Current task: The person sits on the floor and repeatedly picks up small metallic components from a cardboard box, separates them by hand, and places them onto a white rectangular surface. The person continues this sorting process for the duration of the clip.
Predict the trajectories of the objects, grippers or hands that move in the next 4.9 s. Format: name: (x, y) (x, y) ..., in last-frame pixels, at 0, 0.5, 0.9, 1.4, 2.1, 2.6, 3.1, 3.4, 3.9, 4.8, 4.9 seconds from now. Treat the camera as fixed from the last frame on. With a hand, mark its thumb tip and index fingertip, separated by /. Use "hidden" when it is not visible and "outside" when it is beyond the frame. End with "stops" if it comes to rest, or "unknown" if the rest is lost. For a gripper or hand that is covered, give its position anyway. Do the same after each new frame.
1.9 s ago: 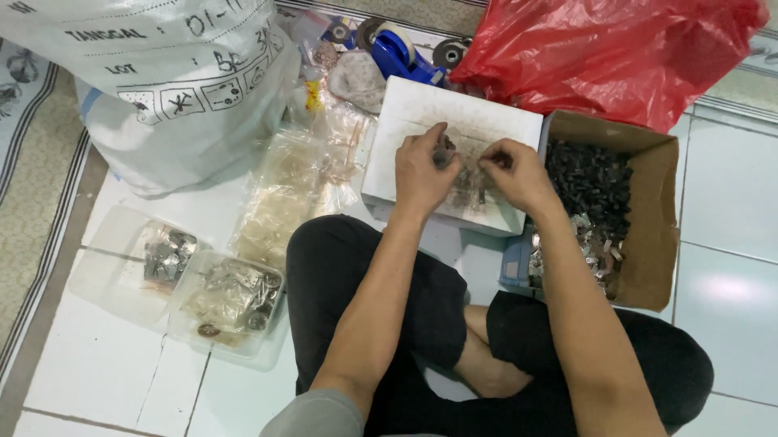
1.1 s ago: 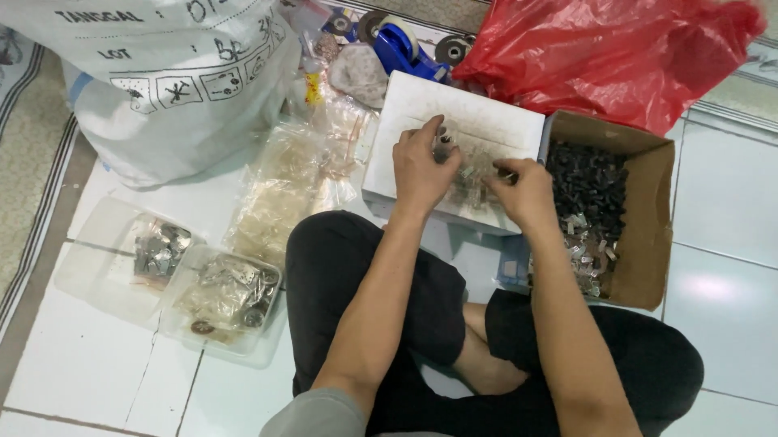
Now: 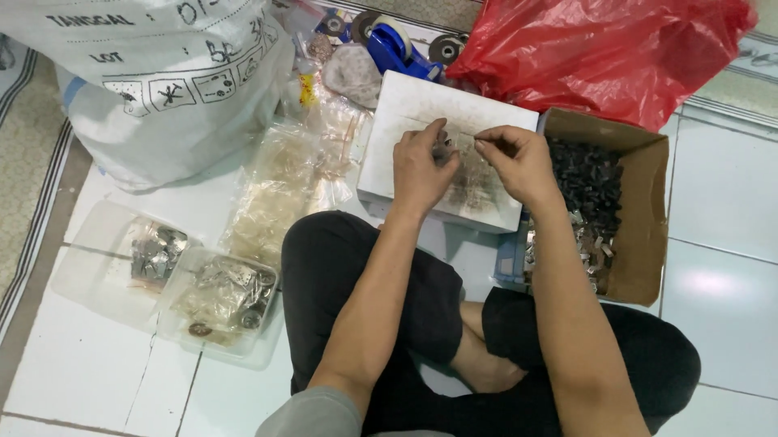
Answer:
small clear plastic bag of metal parts: (452, 155) (448, 151) (446, 152) (443, 149) (459, 160) (464, 169) (472, 171) (463, 167) (466, 166) (477, 176) (471, 174)
left hand: (456, 155)/(444, 122) (454, 157)/(443, 121) (455, 154)/(441, 120) (455, 154)/(443, 120) (478, 172)/(469, 142) (473, 162)/(476, 154) (481, 168)/(484, 167) (449, 142)/(454, 150) (453, 196)/(467, 159) (475, 190)/(466, 157) (471, 184)/(458, 156)
right hand: (476, 143)/(476, 135) (461, 120)/(456, 112) (461, 174)/(456, 164) (531, 201)/(531, 196) (477, 168)/(478, 158) (490, 166)/(491, 161) (487, 169)/(485, 168) (483, 163)/(483, 161) (467, 203)/(470, 159) (488, 164)/(495, 152) (485, 165)/(490, 161)

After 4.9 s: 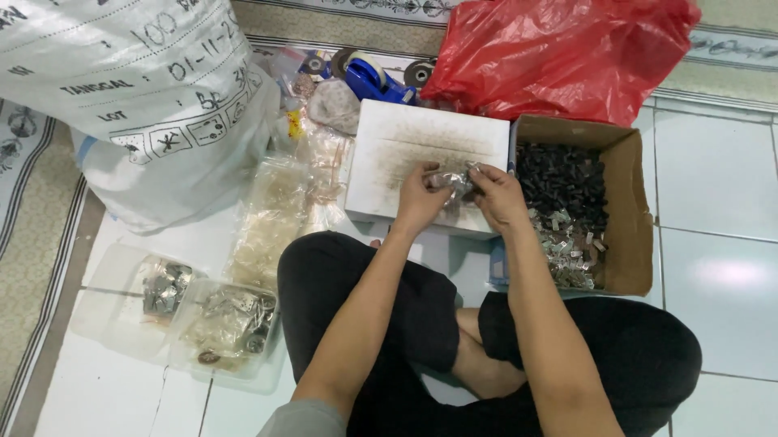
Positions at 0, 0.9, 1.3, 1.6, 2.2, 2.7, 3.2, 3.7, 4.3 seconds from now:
small clear plastic bag of metal parts: (453, 181) (384, 160) (254, 227) (155, 282) (169, 283) stops
left hand: (450, 188)/(436, 164) (377, 177)/(364, 164) (232, 247)/(226, 237) (127, 305)/(116, 312) (293, 223)/(281, 204) (523, 213)/(525, 200) (511, 187)/(518, 182) (522, 198)/(529, 192) (549, 198)/(548, 191)
right hand: (463, 170)/(469, 166) (451, 153)/(445, 155) (250, 213)/(251, 203) (152, 255)/(157, 239) (449, 190)/(447, 180) (566, 245)/(573, 238) (570, 222)/(568, 217) (553, 220)/(556, 216) (558, 206)/(556, 208)

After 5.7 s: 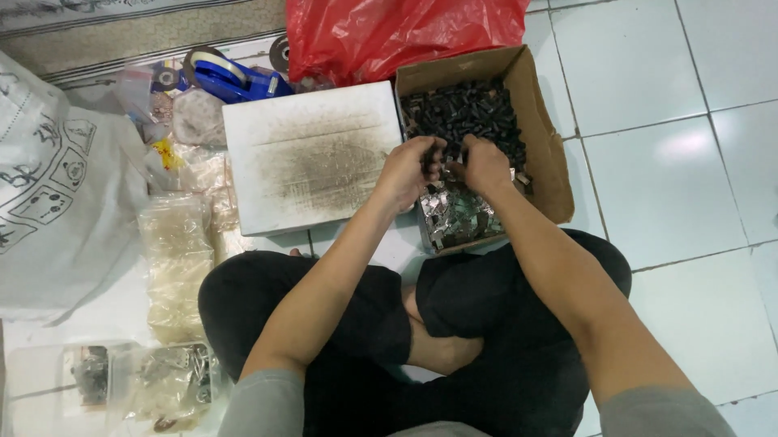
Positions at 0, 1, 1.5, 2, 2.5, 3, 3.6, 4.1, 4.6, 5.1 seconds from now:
handful of small silver metal clips: (435, 160) (453, 165) (456, 167) (442, 161) (450, 160) (453, 168) (457, 166) stops
left hand: (431, 141)/(444, 143) (454, 145)/(463, 152) (453, 147)/(468, 157) (442, 136)/(456, 145) (447, 137)/(463, 146) (456, 149)/(466, 155) (460, 148)/(468, 155) (474, 165)/(473, 162) (464, 165)/(470, 159) (467, 164)/(472, 163)
right hand: (453, 166)/(464, 150) (473, 181)/(464, 173) (486, 144)/(483, 142) (467, 186)/(463, 173) (480, 151)/(478, 141) (489, 172)/(488, 155) (496, 166)/(497, 163) (479, 165)/(482, 160) (491, 166)/(489, 157) (490, 168)/(487, 160)

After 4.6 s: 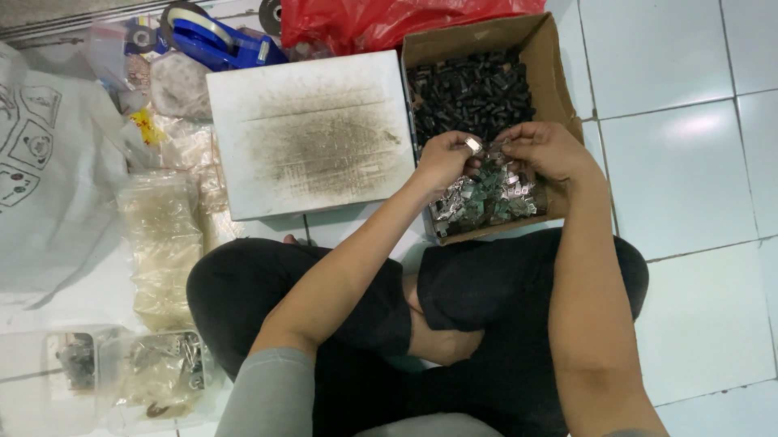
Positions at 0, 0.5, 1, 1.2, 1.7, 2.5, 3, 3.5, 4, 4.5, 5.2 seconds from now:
left hand: (472, 149)/(479, 142) (475, 148)/(480, 146) (474, 147)/(481, 147) (466, 130)/(482, 144) (469, 132)/(486, 147) (476, 133)/(491, 146) (470, 135)/(483, 149) (483, 152)/(482, 150) (482, 139)/(480, 136) (472, 121)/(482, 139) (470, 125)/(481, 138)
right hand: (502, 152)/(499, 141) (501, 154)/(497, 144) (502, 151)/(499, 139) (493, 151)/(491, 138) (525, 137)/(518, 122) (508, 157)/(511, 148) (514, 148)/(515, 140) (494, 146)/(498, 141) (486, 151)/(487, 144) (503, 140)/(490, 119) (500, 150)/(501, 132)

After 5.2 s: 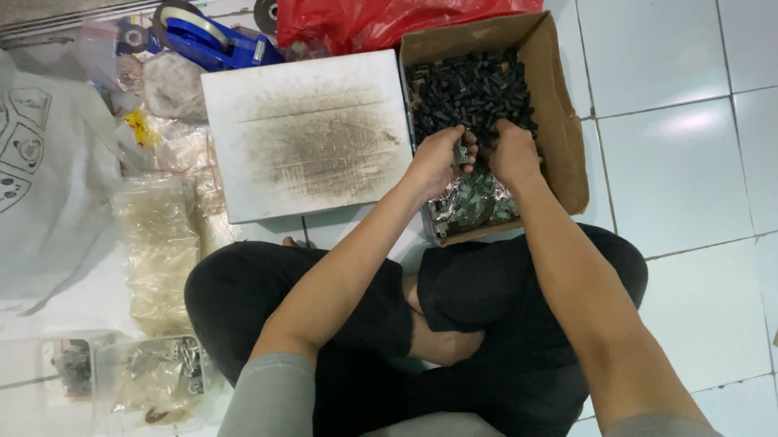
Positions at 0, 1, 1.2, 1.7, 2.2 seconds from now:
right hand: (493, 150)/(494, 132) (492, 141)/(497, 128) (488, 148)/(482, 139) (495, 145)/(491, 139) (480, 160)/(475, 151)

